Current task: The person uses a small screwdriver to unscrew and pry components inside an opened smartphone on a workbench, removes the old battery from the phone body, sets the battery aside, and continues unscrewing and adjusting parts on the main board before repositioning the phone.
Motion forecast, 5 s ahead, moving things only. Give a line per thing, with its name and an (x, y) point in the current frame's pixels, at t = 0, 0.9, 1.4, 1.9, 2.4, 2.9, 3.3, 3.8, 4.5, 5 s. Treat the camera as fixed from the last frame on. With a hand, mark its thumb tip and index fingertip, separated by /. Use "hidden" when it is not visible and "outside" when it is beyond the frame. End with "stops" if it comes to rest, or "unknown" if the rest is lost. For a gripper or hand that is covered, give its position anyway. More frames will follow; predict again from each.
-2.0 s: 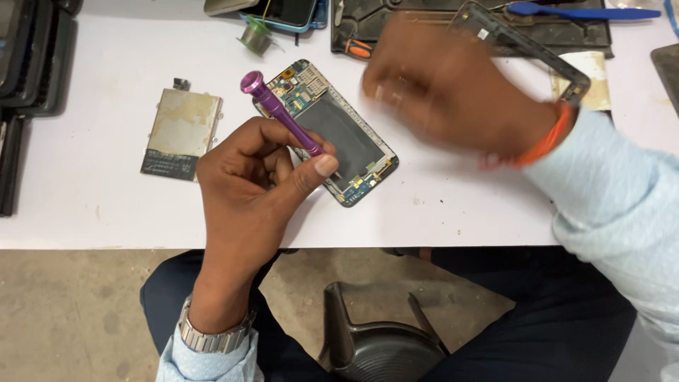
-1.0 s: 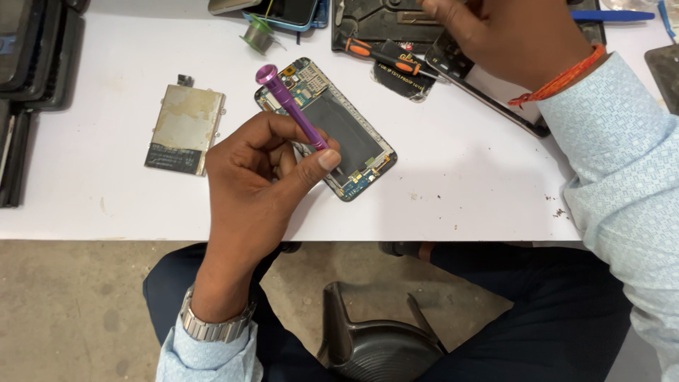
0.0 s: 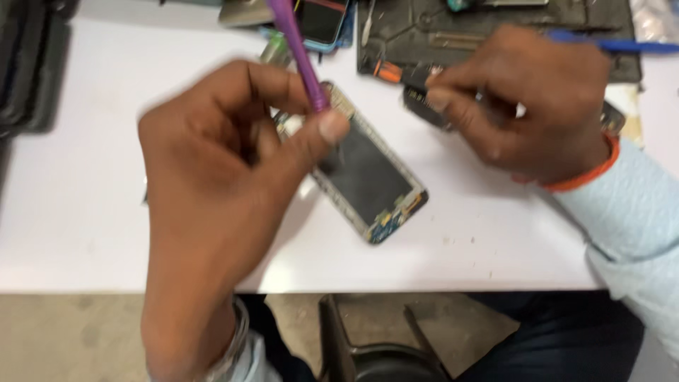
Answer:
purple precision screwdriver: (309, 76) (279, 94) (260, 74) (243, 68) (243, 62) (244, 61) (244, 54) (240, 65) (248, 68) (248, 69)
left hand: (348, 113)/(325, 100) (285, 144)/(272, 119) (283, 117)/(273, 94) (266, 101)/(254, 77) (261, 92)/(250, 70) (260, 93)/(247, 69) (259, 93)/(235, 76) (248, 100)/(219, 81) (252, 103)/(226, 87) (256, 100)/(226, 83)
right hand: (433, 95)/(447, 85) (417, 114)/(419, 97) (423, 118)/(426, 103) (418, 146)/(417, 131) (419, 147)/(422, 133) (396, 153)/(387, 133) (323, 154)/(318, 133) (321, 148)/(302, 139) (315, 150)/(301, 137) (322, 153)/(306, 141)

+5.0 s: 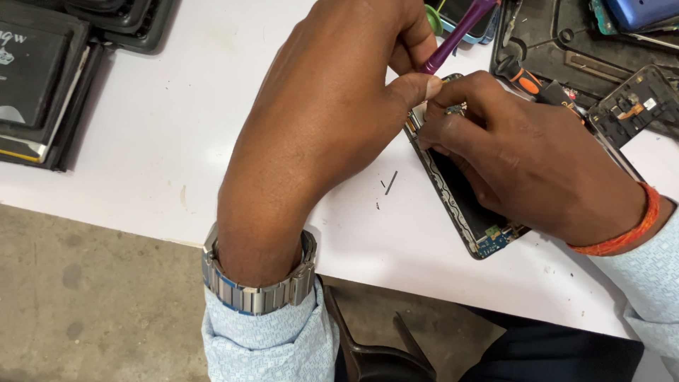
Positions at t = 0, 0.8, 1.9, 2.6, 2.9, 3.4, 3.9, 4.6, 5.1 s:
purple precision screwdriver: (450, 44) (458, 42) (462, 52) (459, 40) (461, 39) (449, 32) outside outside outside
left hand: (437, 79)/(417, 53) (440, 83)/(420, 60) (442, 90)/(422, 68) (449, 75)/(435, 57) (444, 89)/(429, 72) (429, 87)/(413, 76) (437, 34)/(419, 19) (413, 42)/(395, 33) (393, 45)/(371, 32)
right hand: (444, 152)/(437, 136) (445, 146)/(447, 130) (435, 150)/(442, 131) (486, 110)/(500, 96) (542, 75)/(553, 57) (518, 83)/(530, 52) (498, 93)/(512, 73) (492, 101)/(475, 57) (491, 97)/(473, 52)

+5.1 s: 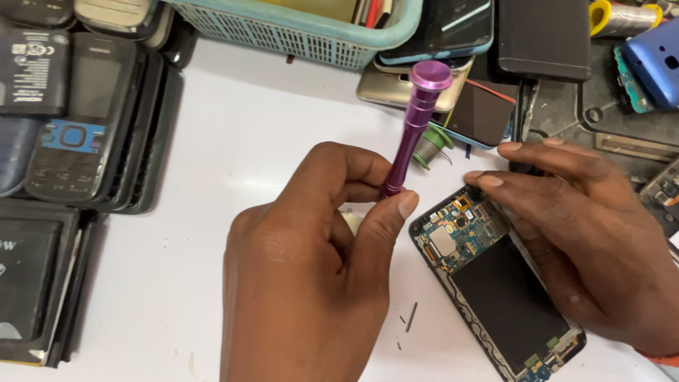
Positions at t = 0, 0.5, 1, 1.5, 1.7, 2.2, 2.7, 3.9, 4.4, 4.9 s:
purple precision screwdriver: (410, 144) (370, 153) (355, 180) (349, 181) (349, 185) (404, 196) (402, 204) (411, 224) stops
opened smartphone with exposed circuit board: (496, 288) (496, 288) (496, 288) (496, 288) (496, 288) (496, 288) (496, 288) (524, 350) outside outside
left hand: (401, 206)/(375, 189) (392, 204)/(377, 191) (383, 205)/(366, 179) (382, 217)/(373, 192) (384, 220)/(375, 193) (413, 247)/(393, 195) (406, 250)/(390, 195) (437, 221)/(392, 186) outside/(555, 222) (494, 375)/(585, 299)
right hand: (515, 217)/(491, 179) (627, 181)/(632, 138) (646, 166)/(641, 128) (640, 168)/(639, 133) (613, 175)/(621, 142) (554, 198)/(570, 167) (554, 200)/(561, 169) (517, 321)/(503, 270) (595, 358)/outside (575, 376)/(620, 346)

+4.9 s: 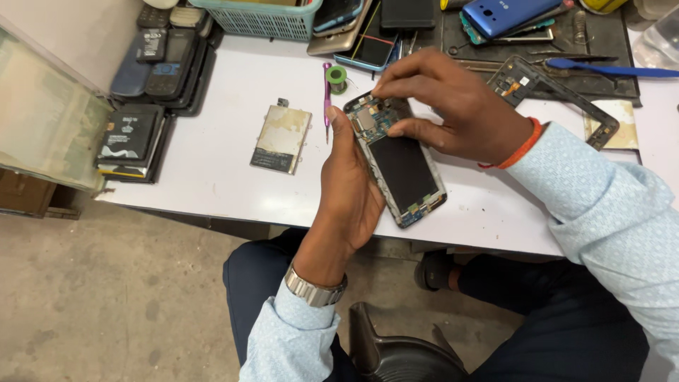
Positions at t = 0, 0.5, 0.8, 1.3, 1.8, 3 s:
left hand: (330, 112)/(395, 104) (324, 116)/(394, 105) (334, 114)/(400, 108) (342, 112)/(415, 119) (340, 113)/(411, 114) (335, 110)/(393, 108)
right hand: (393, 140)/(380, 93) (387, 146)/(375, 104) (389, 145)/(375, 98) (393, 149)/(385, 97) (393, 145)/(381, 96) (374, 144)/(382, 129)

